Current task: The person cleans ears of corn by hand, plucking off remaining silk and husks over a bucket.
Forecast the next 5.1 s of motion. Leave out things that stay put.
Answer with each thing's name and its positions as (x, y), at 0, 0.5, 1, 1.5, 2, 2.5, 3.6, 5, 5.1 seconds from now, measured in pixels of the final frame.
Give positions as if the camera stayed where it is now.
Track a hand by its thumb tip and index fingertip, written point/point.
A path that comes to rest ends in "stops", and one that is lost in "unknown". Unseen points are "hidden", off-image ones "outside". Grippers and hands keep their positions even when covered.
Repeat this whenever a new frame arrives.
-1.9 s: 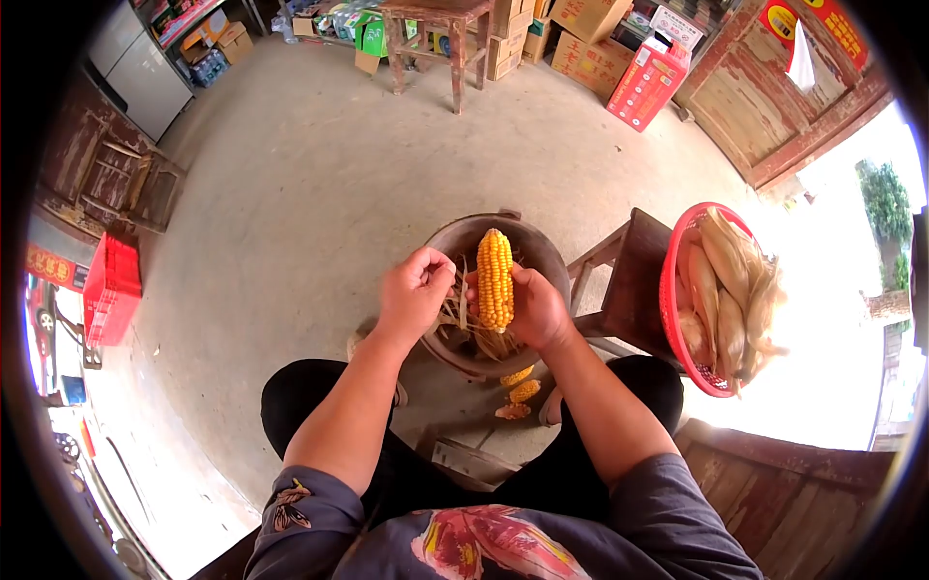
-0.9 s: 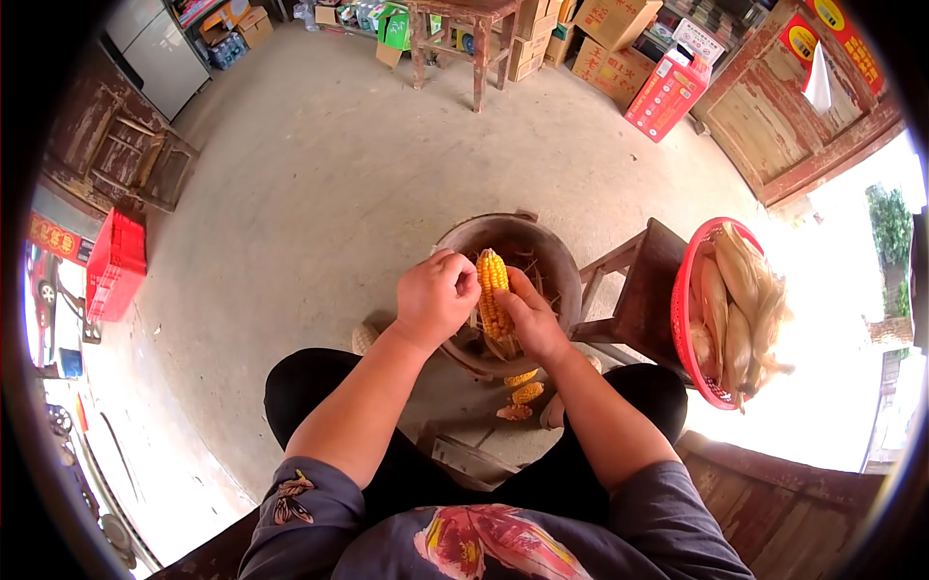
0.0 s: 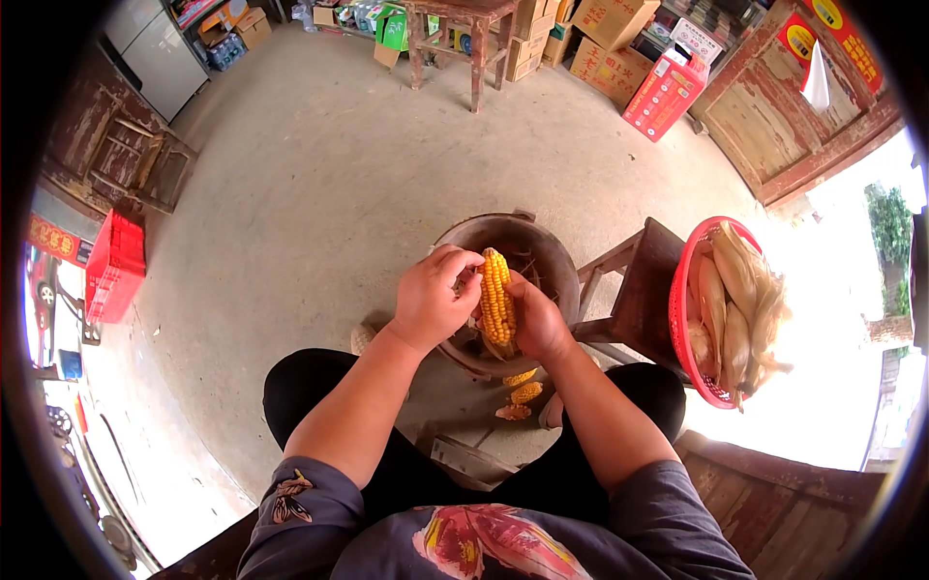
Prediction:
left hand: (476, 274)/(476, 262) (476, 277)/(475, 270) (471, 281)/(467, 278) (474, 279)/(473, 269) (470, 280)/(464, 279) (454, 267)/(457, 256) (479, 279)/(478, 269) (479, 280)/(474, 277) (477, 281)/(471, 279)

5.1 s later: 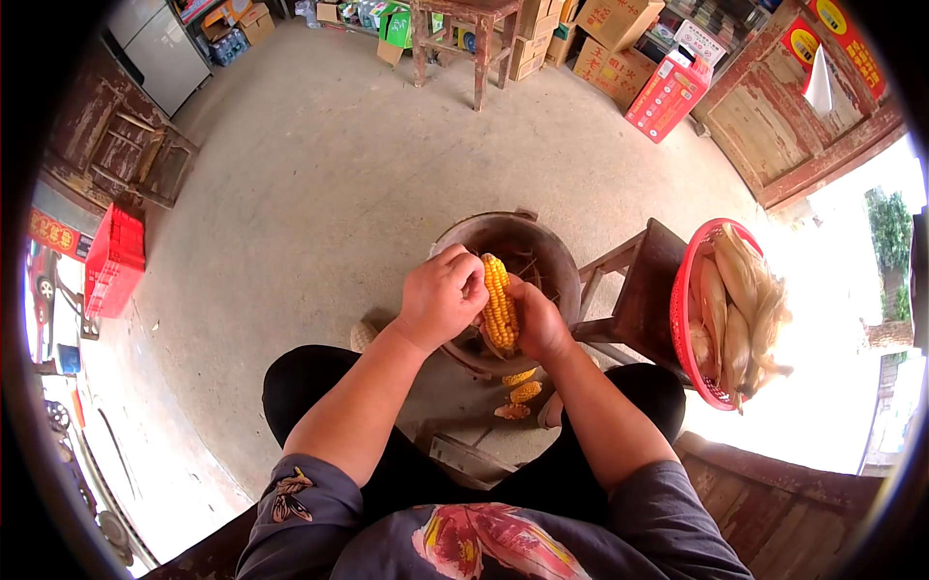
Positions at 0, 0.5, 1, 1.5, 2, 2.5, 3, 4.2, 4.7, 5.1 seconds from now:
left hand: (479, 279)/(474, 277) (486, 281)/(476, 277) (471, 280)/(468, 277) (454, 264)/(451, 262) (482, 274)/(483, 264) (478, 274)/(478, 270) (458, 263)/(457, 259) (445, 252)/(441, 250) (469, 265)/(470, 257) (489, 278)/(489, 261)
right hand: (509, 285)/(483, 278) (515, 282)/(492, 268) (500, 289)/(504, 264) (506, 287)/(484, 274) (510, 282)/(493, 271) (502, 285)/(492, 283) (491, 290)/(489, 281) (495, 294)/(491, 279) (525, 275)/(498, 267) (526, 274)/(492, 277)

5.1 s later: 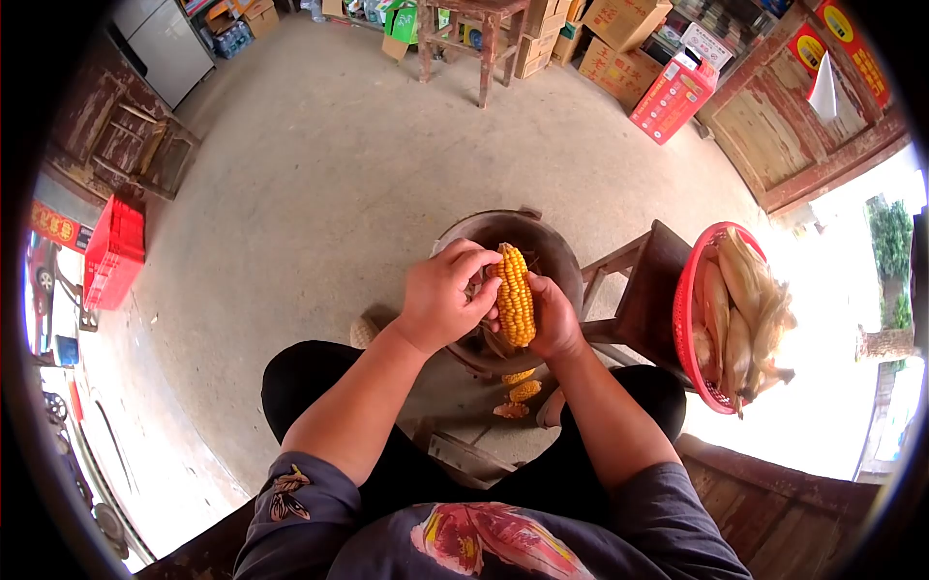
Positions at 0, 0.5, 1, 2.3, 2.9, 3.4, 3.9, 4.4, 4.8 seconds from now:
left hand: (494, 277)/(495, 259) (471, 262)/(468, 258) (491, 273)/(490, 263) (475, 274)/(472, 271) (490, 275)/(490, 268) (488, 273)/(487, 271) (480, 281)/(477, 280) (479, 273)/(473, 274) (489, 278)/(483, 277)
right hand: (531, 273)/(497, 275) (525, 278)/(497, 275) (526, 280)/(494, 271) (526, 277)/(496, 273) (536, 274)/(497, 276) (524, 275)/(492, 282) (514, 282)/(494, 284) stops

